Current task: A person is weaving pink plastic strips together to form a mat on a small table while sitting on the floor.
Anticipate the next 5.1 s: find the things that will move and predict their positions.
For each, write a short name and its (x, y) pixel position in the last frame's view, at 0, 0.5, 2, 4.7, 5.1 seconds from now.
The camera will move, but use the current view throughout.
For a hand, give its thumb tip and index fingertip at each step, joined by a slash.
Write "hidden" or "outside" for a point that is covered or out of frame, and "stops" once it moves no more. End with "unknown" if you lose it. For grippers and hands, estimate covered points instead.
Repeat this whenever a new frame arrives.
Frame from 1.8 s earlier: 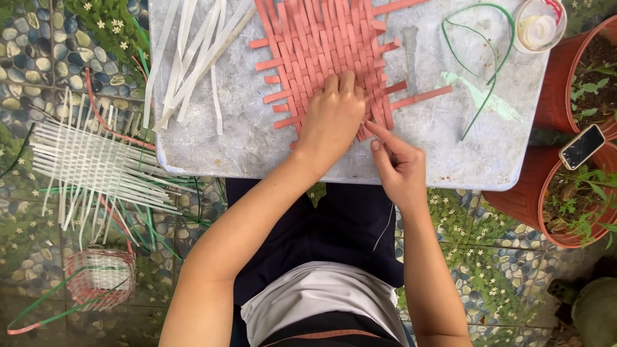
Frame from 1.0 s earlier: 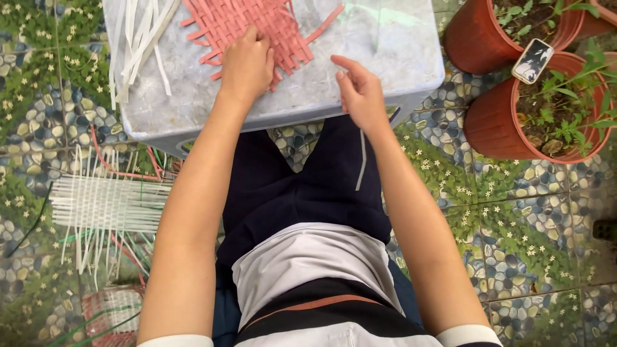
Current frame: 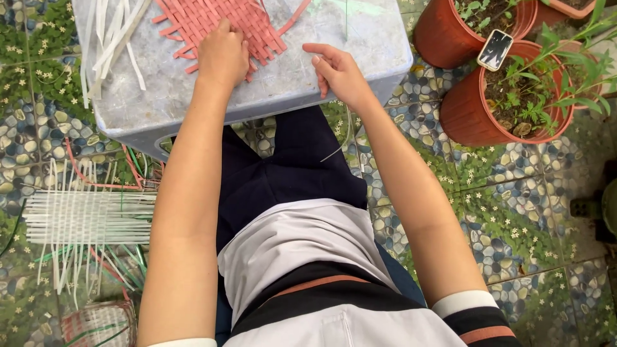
small grey plastic table: (239, 43) (239, 43) (239, 43) (237, 50) (225, 23)
single white plastic strip: (348, 114) (349, 114) (427, 109) (385, 113) (379, 96)
left hand: (244, 41)/(238, 46) (244, 39)/(237, 46) (88, 131)/(71, 124) (103, 98)/(109, 96) (108, 103)/(82, 82)
right hand: (314, 59)/(303, 48) (316, 60)/(305, 47) (447, 76)/(434, 90) (412, 35)/(406, 53) (402, 59)/(390, 78)

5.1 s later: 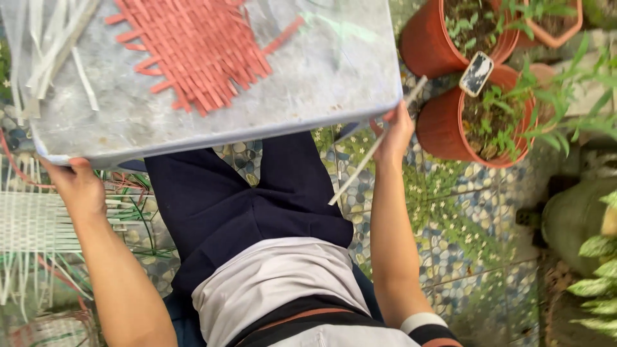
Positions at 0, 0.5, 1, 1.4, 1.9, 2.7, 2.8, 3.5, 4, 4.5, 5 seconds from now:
small grey plastic table: (207, 58) (216, 14) outside outside outside (188, 4) (191, 5) (196, 15) (204, 19) (189, 6) (189, 6)
single white plastic strip: (378, 141) (410, 148) (394, 93) (378, 82) (372, 79) (369, 80) (370, 77) (380, 78) (411, 107) (350, 85) (272, 58)
left hand: (75, 163)/(41, 134) (94, 157)/(60, 134) (46, 154)/(89, 138) (49, 154)/(82, 139) (47, 150)/(83, 138) (57, 162)/(81, 143) (57, 162)/(79, 143) (52, 164)/(63, 138) (46, 183)/(70, 145) outside (215, 67)/(184, 43)
right hand: (404, 103)/(390, 123) (434, 121)/(419, 130) (426, 57)/(398, 84) (409, 43)/(385, 70) (401, 38)/(377, 70) (400, 42)/(375, 70) (399, 38)/(374, 67) (413, 44)/(386, 66) (430, 66)/(415, 89) outside/(392, 16) (282, 62)/(267, 50)

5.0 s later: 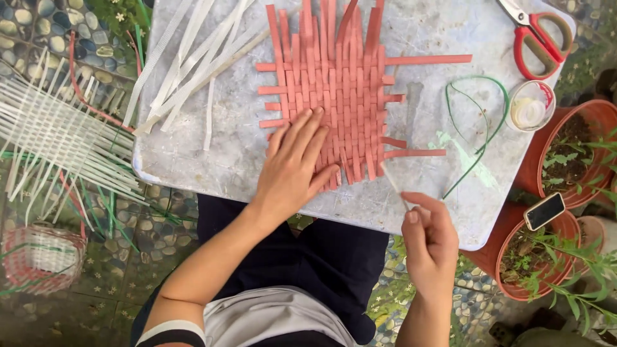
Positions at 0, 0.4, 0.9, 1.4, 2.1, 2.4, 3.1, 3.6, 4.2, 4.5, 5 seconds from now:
single white plastic strip: (405, 204) (369, 185) (363, 172) (359, 166) (356, 172) (356, 174) (360, 200) (361, 203) (356, 206) stops
left hand: (340, 164)/(326, 129) (333, 171)/(337, 135) (339, 169)/(338, 141) (340, 164)/(338, 145) (342, 163)/(338, 145) (341, 165)/(336, 148) (341, 162)/(340, 145) (338, 162)/(337, 147) (339, 160)/(350, 127) (340, 160)/(348, 136) (343, 158)/(348, 134)
right hand: (412, 216)/(404, 195) (377, 194)/(366, 178) (369, 182)/(363, 162) (360, 193)/(361, 158) (358, 195)/(360, 164) (359, 194)/(362, 167) (360, 214)/(372, 193) (361, 216)/(361, 191) (358, 217)/(360, 193) (359, 215)/(361, 192) (359, 212)/(360, 188)

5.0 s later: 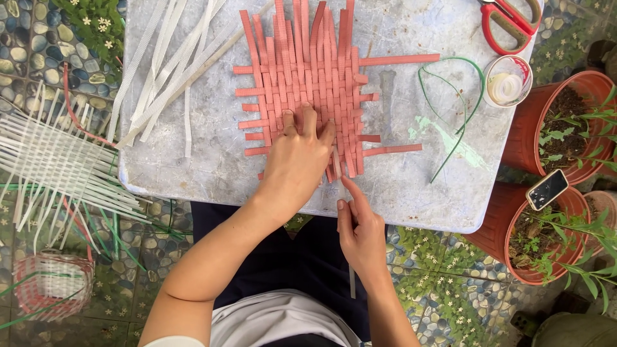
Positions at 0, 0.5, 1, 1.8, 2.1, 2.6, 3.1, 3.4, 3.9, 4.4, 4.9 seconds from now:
single white plastic strip: (341, 196) (342, 204) (341, 213) (339, 195) stops
left hand: (326, 152)/(327, 128) (325, 158)/(328, 130) (334, 141)/(315, 137) (334, 163)/(332, 124) (334, 164)/(332, 125) (332, 161)/(330, 125) (334, 161)/(333, 120) (333, 164)/(332, 123) (332, 160)/(328, 125) (328, 162)/(327, 125) (326, 161)/(324, 123)
right hand: (346, 203)/(344, 179) (340, 204)/(342, 181) (349, 206)/(339, 190) (383, 150)/(367, 156) (431, 193)/(423, 172) outside/(598, 271) outside outside unknown

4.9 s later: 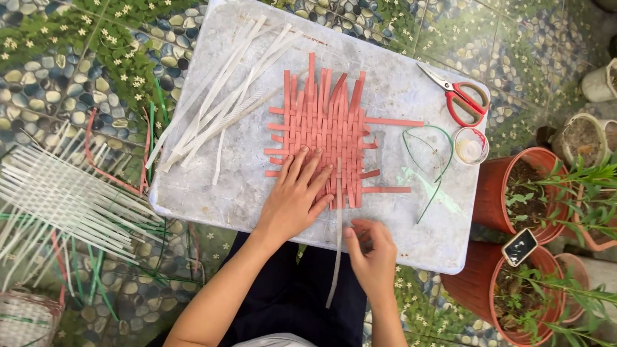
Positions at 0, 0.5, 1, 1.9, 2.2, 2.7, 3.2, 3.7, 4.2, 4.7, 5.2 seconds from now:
left hand: (333, 196)/(332, 165) (334, 198)/(334, 169) (334, 198)/(333, 168) (339, 168)/(338, 162) stops
right hand: (348, 230)/(351, 226) (338, 228)/(350, 232) (342, 224)/(347, 247) (349, 230)/(349, 253) (347, 231)/(348, 253) (346, 229)/(345, 246) (347, 227)/(347, 246) (347, 225)/(346, 246) (349, 226)/(347, 244) (347, 227)/(344, 237) (348, 227)/(345, 244)

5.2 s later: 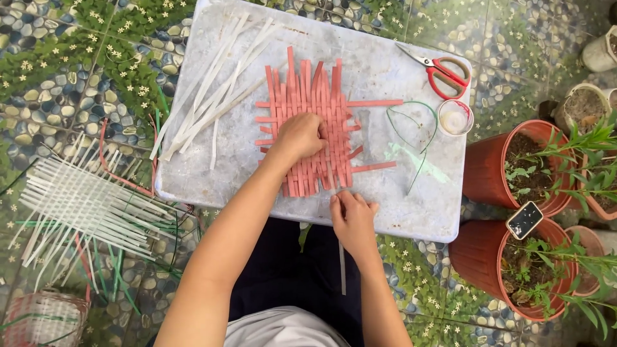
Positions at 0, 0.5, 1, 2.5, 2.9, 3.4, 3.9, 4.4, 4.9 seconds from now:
left hand: (324, 145)/(323, 143) (324, 138)/(327, 133) (331, 143)/(330, 146) (334, 138)/(332, 139) stops

